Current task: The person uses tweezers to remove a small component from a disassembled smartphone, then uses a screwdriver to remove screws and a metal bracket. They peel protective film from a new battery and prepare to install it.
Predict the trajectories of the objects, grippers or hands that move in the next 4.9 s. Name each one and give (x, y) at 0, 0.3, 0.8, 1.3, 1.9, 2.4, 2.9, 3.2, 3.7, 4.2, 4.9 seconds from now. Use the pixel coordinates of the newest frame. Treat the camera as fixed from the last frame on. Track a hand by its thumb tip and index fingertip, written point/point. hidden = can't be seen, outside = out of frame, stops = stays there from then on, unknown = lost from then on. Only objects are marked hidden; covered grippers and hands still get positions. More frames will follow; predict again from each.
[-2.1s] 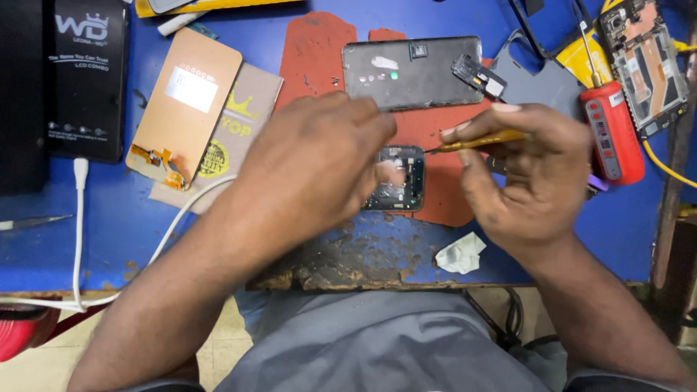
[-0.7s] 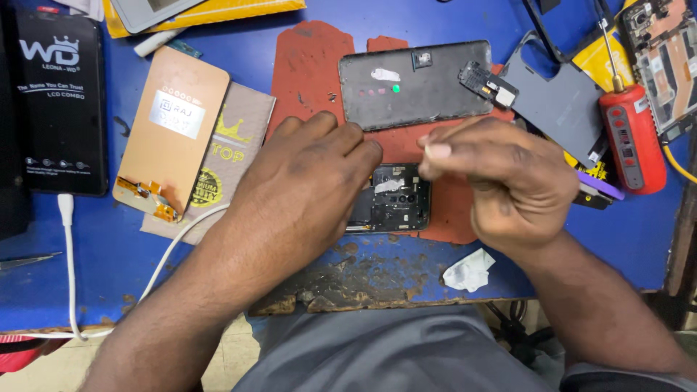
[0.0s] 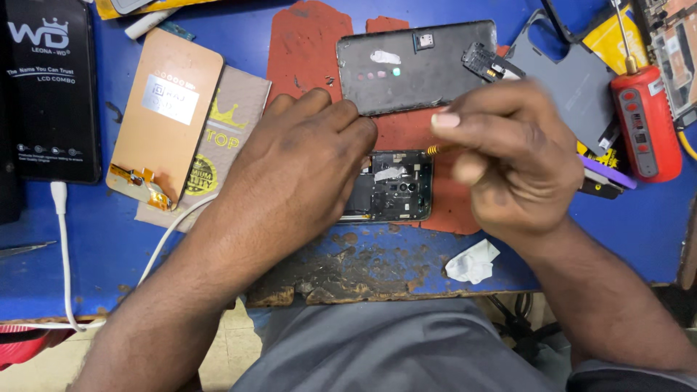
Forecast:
gold precision screwdriver: (446, 146) (443, 149) (464, 160) (415, 152) hidden hidden hidden hidden (420, 153) hidden hidden
left hand: (355, 159)/(360, 148) (354, 151)/(360, 136) (400, 181)/(397, 146) (350, 147)/(357, 136) (328, 149)/(359, 123) (334, 138)/(346, 130) (333, 142)/(355, 127) (336, 147)/(356, 134) (361, 156)/(373, 147) (343, 151)/(359, 139) (345, 151)/(357, 143)
right hand: (463, 135)/(452, 125) (457, 135)/(451, 125) (461, 155)/(485, 129) (415, 147)/(425, 122) (397, 156)/(361, 151) (413, 143)/(380, 133) (397, 148)/(367, 141) (388, 152)/(373, 130) (425, 142)/(426, 113) (426, 172)/(403, 160) (402, 188)/(367, 195)

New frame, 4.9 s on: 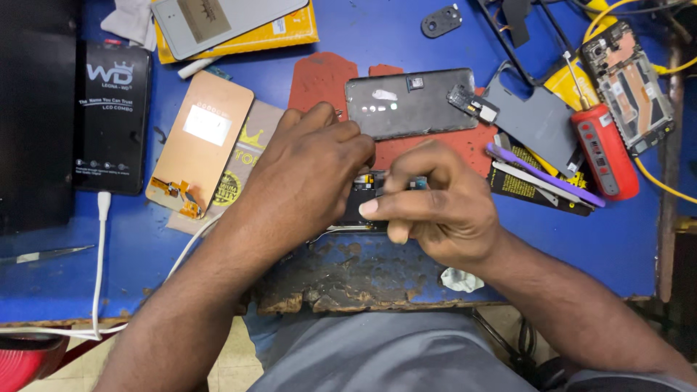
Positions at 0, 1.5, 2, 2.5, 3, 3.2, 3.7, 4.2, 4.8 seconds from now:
left hand: (349, 171)/(360, 164) (365, 189)/(363, 173) (360, 188)/(366, 175) (377, 206)/(371, 189) (361, 187)/(369, 184) (364, 200)/(375, 187) (359, 200)/(367, 194) (364, 202)/(372, 192) (364, 201)/(371, 190)
right hand: (400, 203)/(370, 204) (420, 196)/(389, 183) (415, 186)/(395, 169) (426, 177)/(436, 161) (410, 216)/(399, 204) (408, 214)/(394, 205) (397, 243)/(365, 250) (400, 237)/(374, 234) (400, 233)/(374, 228)

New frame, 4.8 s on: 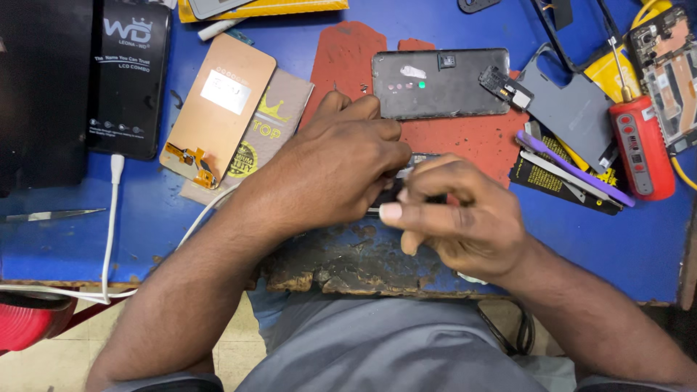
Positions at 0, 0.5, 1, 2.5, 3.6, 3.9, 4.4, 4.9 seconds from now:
gold precision screwdriver: hidden (458, 189) (464, 207) hidden (466, 217) (475, 198) (437, 189) hidden
left hand: (381, 184)/(389, 173) (392, 193)/(396, 182) (392, 187)/(399, 173) (382, 182)/(389, 178) (380, 196)/(394, 191) (408, 208)/(413, 194) (382, 152)/(385, 147) (375, 151)/(387, 150)
right hand: (416, 219)/(392, 211) (460, 199)/(483, 178) (480, 202)/(490, 192) (461, 238)/(450, 230) (480, 216)/(490, 202) (485, 193)/(512, 185) (448, 186)/(456, 174) (437, 190)/(415, 193)

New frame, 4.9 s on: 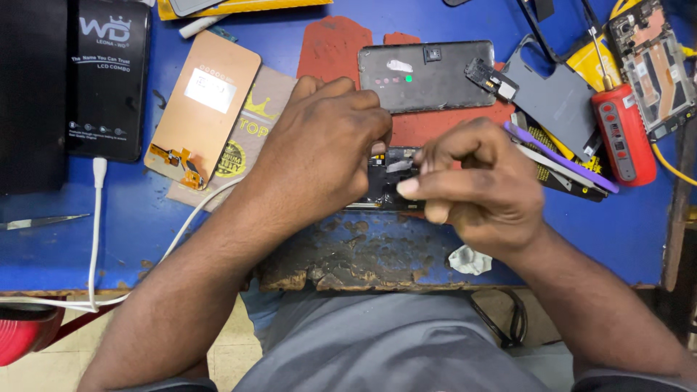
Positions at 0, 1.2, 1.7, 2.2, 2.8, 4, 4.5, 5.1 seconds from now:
gold precision screwdriver: hidden hidden hidden hidden (451, 178) (434, 176) (436, 171) (437, 165)
left hand: (364, 146)/(376, 145) (369, 148)/(376, 146) (382, 146)/(380, 139) (392, 148)/(384, 137) (396, 167)/(392, 156) (381, 162)/(376, 154) (379, 159)/(377, 152) (385, 155)/(378, 149)
right hand: (428, 183)/(406, 186) (434, 188)/(424, 182) (435, 185)/(418, 185) (444, 183)/(419, 175) (469, 173)/(472, 160) (428, 191)/(432, 187) (449, 189)/(441, 166) (456, 169)/(444, 154)

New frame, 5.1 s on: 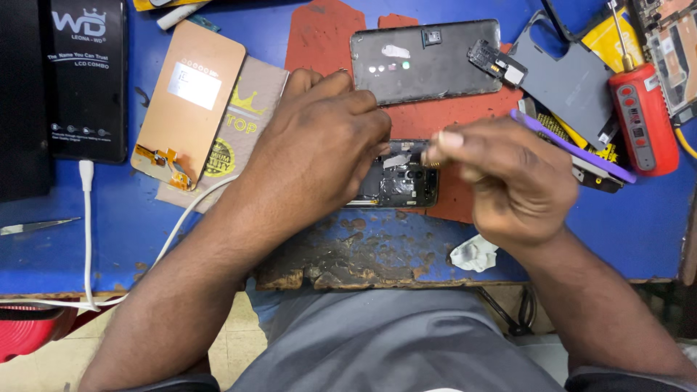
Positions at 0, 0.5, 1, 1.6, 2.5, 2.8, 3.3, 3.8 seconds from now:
gold precision screwdriver: (438, 159) (447, 163) (468, 164) (459, 164) (459, 163) (460, 163) (534, 124) (571, 113)
left hand: (383, 149)/(375, 142) (381, 150)/(377, 144) (384, 156)/(381, 147) (374, 154)/(376, 150) (380, 153)/(379, 148) (377, 154)/(378, 148) (365, 113)/(369, 107) (424, 70)/(420, 70)
right hand: (459, 162)/(444, 149) (471, 164)/(460, 142) (468, 152)/(480, 131) (459, 156)/(473, 136) (456, 156)/(473, 134) (458, 149)/(472, 132) (539, 119)/(577, 98) (574, 110)/(625, 91)

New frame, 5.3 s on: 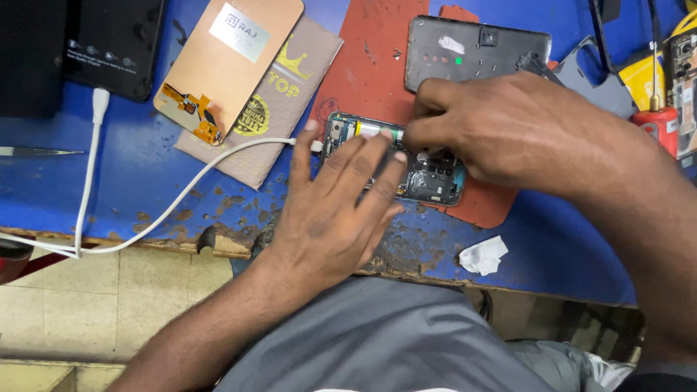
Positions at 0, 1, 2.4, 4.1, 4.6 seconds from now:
black motherboard cover bracket: (429, 176) (429, 178) (474, 188) (542, 160) hidden
left hand: (395, 212)/(397, 158) (392, 206)/(373, 124) (388, 207)/(379, 146) (384, 209)/(375, 141) (354, 192)/(369, 173)
right hand: (452, 157)/(415, 137) (443, 159)/(430, 148) (512, 159)/(480, 162) (569, 133)/(567, 137) unknown

